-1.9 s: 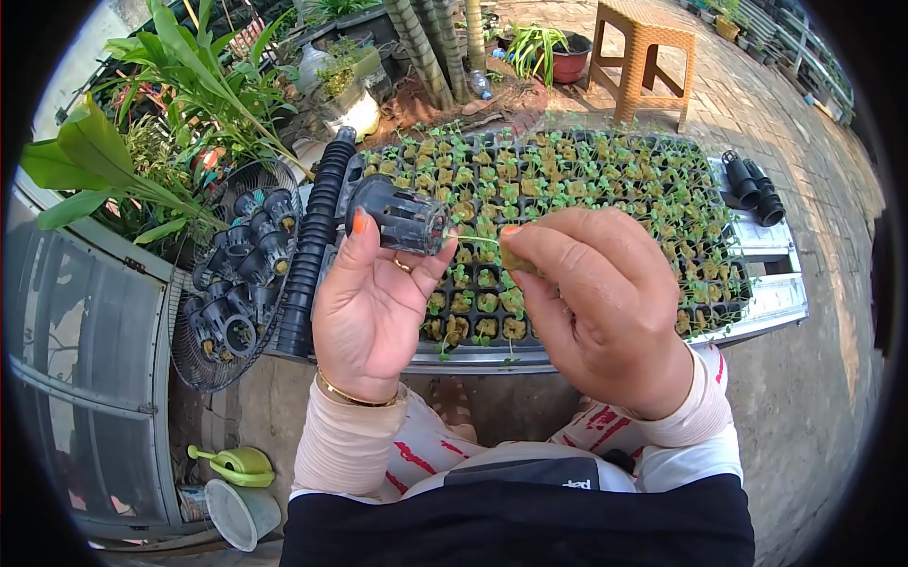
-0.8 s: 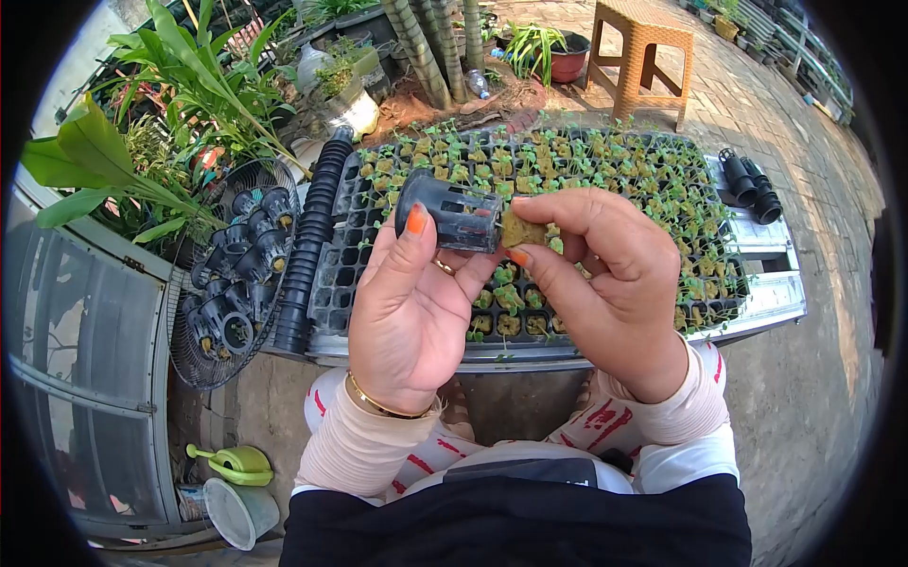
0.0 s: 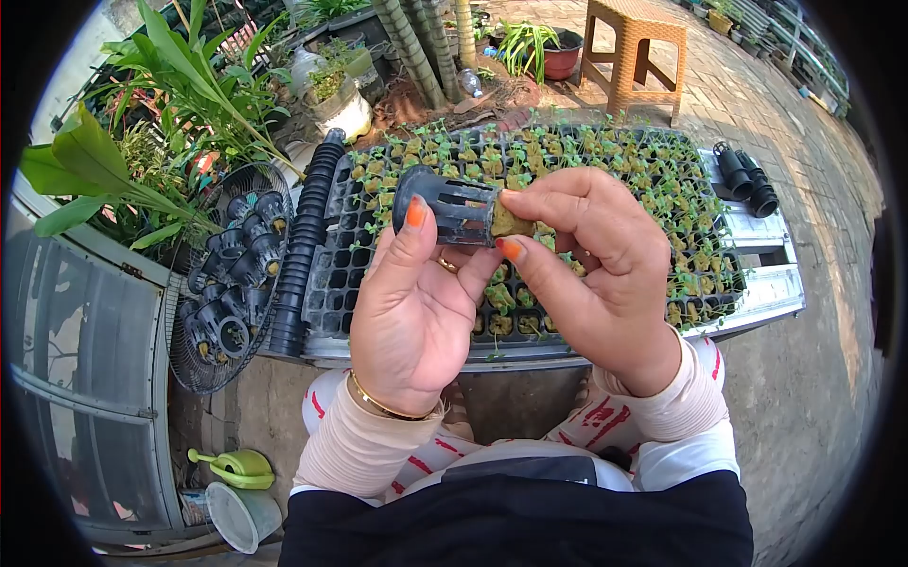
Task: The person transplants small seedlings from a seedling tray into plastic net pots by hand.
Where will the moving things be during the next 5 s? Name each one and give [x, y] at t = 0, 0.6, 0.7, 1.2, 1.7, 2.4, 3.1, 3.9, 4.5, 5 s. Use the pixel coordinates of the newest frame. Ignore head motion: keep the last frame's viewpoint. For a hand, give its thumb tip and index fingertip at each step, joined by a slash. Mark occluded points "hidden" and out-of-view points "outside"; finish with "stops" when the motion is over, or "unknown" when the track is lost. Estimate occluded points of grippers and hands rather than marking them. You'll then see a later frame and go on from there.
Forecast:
black slotted net pot: [447, 210] [466, 208] [473, 209] [471, 206] [467, 195] [515, 237] [466, 201] [363, 183] [214, 225] [270, 229]
seedling in rockwool cube: [511, 218] [520, 225] [526, 225] [524, 222] [524, 210] [515, 232] [462, 244] [375, 238] [234, 248] [286, 247]
left hand: [410, 213]/[441, 192] [436, 212]/[436, 179] [448, 213]/[436, 176] [449, 202]/[451, 180] [443, 194]/[425, 160] [513, 277]/[444, 156] [477, 252]/[454, 215] [319, 267]/[358, 253] [176, 314]/[184, 279] [158, 348]/[161, 315]
right hand: [524, 238]/[515, 202] [536, 236]/[538, 222] [539, 237]/[542, 226] [540, 237]/[540, 218] [542, 238]/[540, 190] [522, 301]/[525, 166] [494, 181]/[494, 147] [361, 112]/[387, 137] [194, 197]/[220, 190] [247, 231]/[282, 206]

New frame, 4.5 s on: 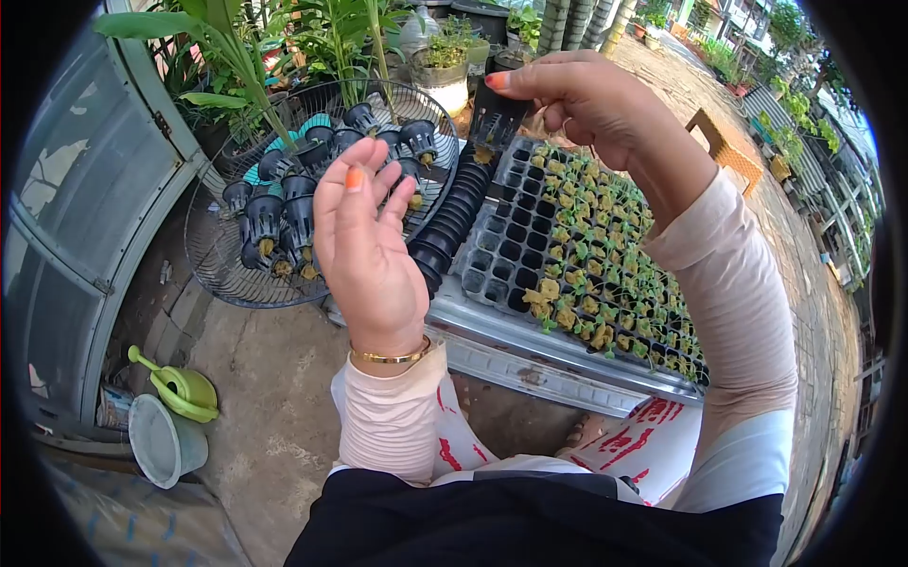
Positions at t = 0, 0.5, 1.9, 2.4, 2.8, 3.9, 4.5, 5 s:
black slotted net pot: [497, 116] [438, 157] [424, 143] stops
seedling in rockwool cube: [484, 155] [439, 184] hidden hidden hidden hidden hidden hidden
two-stemmed seedling in rockwool cube: hidden hidden [542, 188] [542, 188] [543, 184] [539, 188] [549, 180] [550, 165]
left hand: [342, 177]/[362, 141] [256, 210]/[271, 168] [528, 202]/[530, 181] [534, 204]/[538, 179] [539, 203]/[539, 180] [541, 202]/[541, 190] [543, 193]/[539, 188] [554, 155]/[546, 158]
right hand: [503, 71]/[504, 88] [409, 143]/[450, 142] [575, 162]/[571, 155] [559, 185]/[554, 177] [563, 181]/[560, 170] [558, 194]/[557, 192] [572, 179]/[568, 174] [640, 110]/[629, 117]

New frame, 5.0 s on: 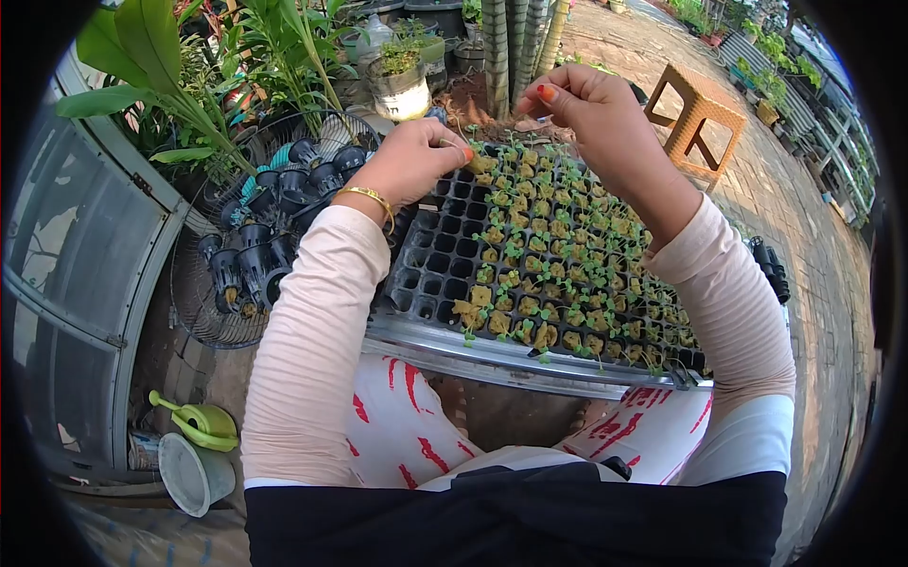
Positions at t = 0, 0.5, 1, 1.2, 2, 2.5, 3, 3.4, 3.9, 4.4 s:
two-stemmed seedling in rockwool cube: [478, 164] [601, 136] [796, 207] [832, 259] [821, 295] [826, 299] [827, 295] [796, 250] [677, 253] [614, 251]
black slotted net pot: hidden hidden hidden hidden hidden hidden [793, 302] [731, 199] [571, 215] [533, 220]
left hand: [467, 158]/[463, 161] [607, 129]/[601, 132] [793, 190]/[768, 180] [791, 253]/[783, 238] [785, 289]/[783, 286] [780, 303]/[778, 300] [793, 290]/[799, 289] [729, 168]/[740, 172] [543, 191]/[564, 167] [497, 195]/[532, 174]
right hand: [537, 89]/[529, 100] [619, 152]/[617, 127] [814, 231]/[809, 214] [835, 272]/[838, 263] [826, 300]/[827, 300] [829, 305]/[832, 305] [832, 301]/[833, 299] [811, 273]/[816, 258] [692, 272]/[709, 244] [631, 265]/[648, 243]

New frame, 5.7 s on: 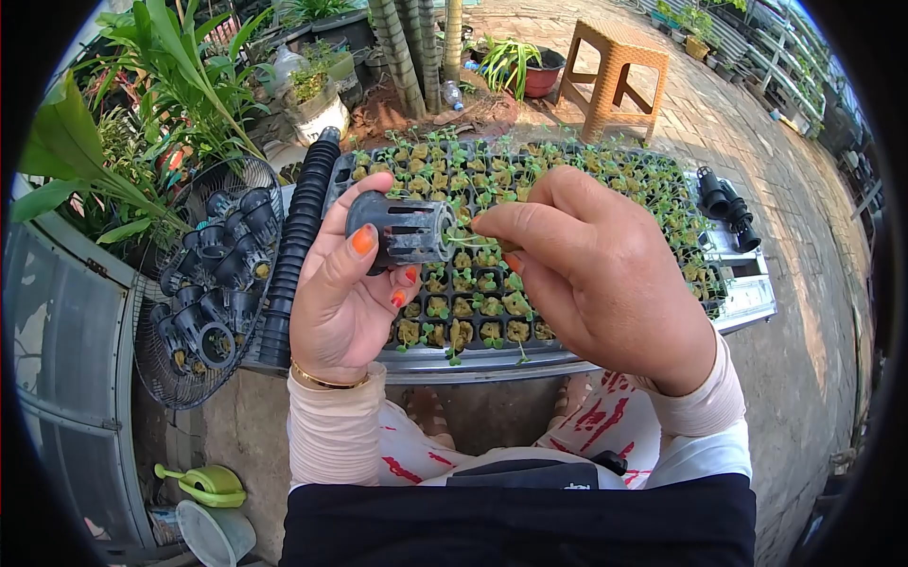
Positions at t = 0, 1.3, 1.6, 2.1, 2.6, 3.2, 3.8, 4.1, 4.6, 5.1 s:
two-stemmed seedling in rockwool cube: [502, 242] [474, 227] [469, 228] [471, 219] [486, 219] [488, 217] [494, 227] [487, 222] stops
black slotted net pot: [402, 231] [409, 229] [411, 228] [413, 225] [418, 221] stops
left hand: [357, 232]/[381, 179] [379, 231]/[384, 178] [376, 240]/[383, 179] [388, 236]/[384, 175] [398, 237]/[382, 169] [402, 249]/[382, 169] [413, 254]/[389, 170] [405, 243]/[389, 171] [409, 241]/[390, 169] [413, 248]/[390, 171]
right hand: [545, 253]/[503, 226] [493, 236]/[487, 215] [496, 242]/[496, 222] [491, 238]/[487, 223] [506, 243]/[499, 208] [506, 241]/[503, 207] [498, 252]/[498, 206] [494, 260]/[488, 199] [501, 239]/[499, 207] [496, 235]/[488, 210]

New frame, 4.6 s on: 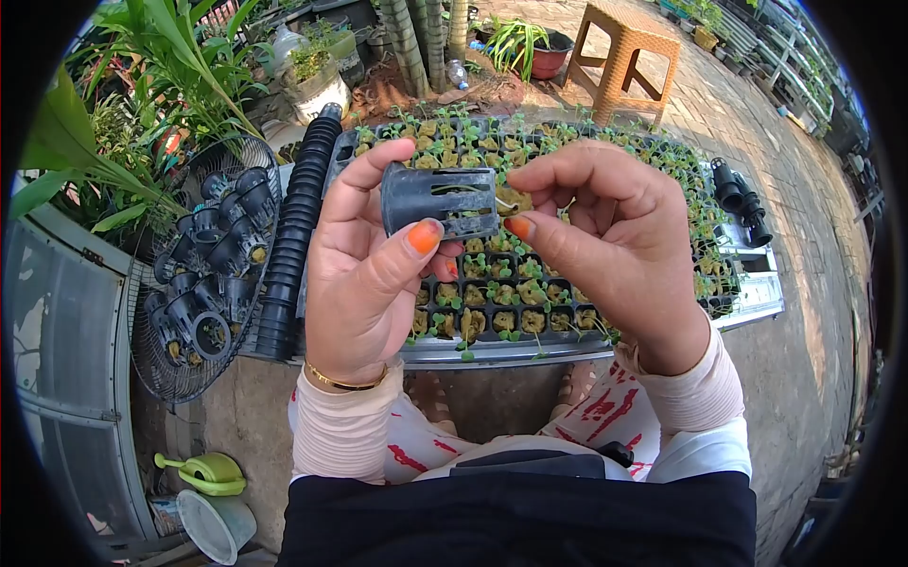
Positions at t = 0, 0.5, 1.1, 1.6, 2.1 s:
two-stemmed seedling in rockwool cube: [512, 200] [508, 206] [482, 206] [477, 216] [481, 213]
black slotted net pot: [440, 203] [441, 207] [416, 202] [415, 213] [417, 213]
left hand: [426, 225]/[402, 142] [431, 233]/[402, 145] [369, 191]/[395, 153] [353, 191]/[406, 168] [368, 197]/[393, 158]
right hand: [527, 224]/[526, 188] [520, 220]/[513, 191] [526, 235]/[508, 180] [514, 224]/[485, 202] [518, 239]/[511, 212]

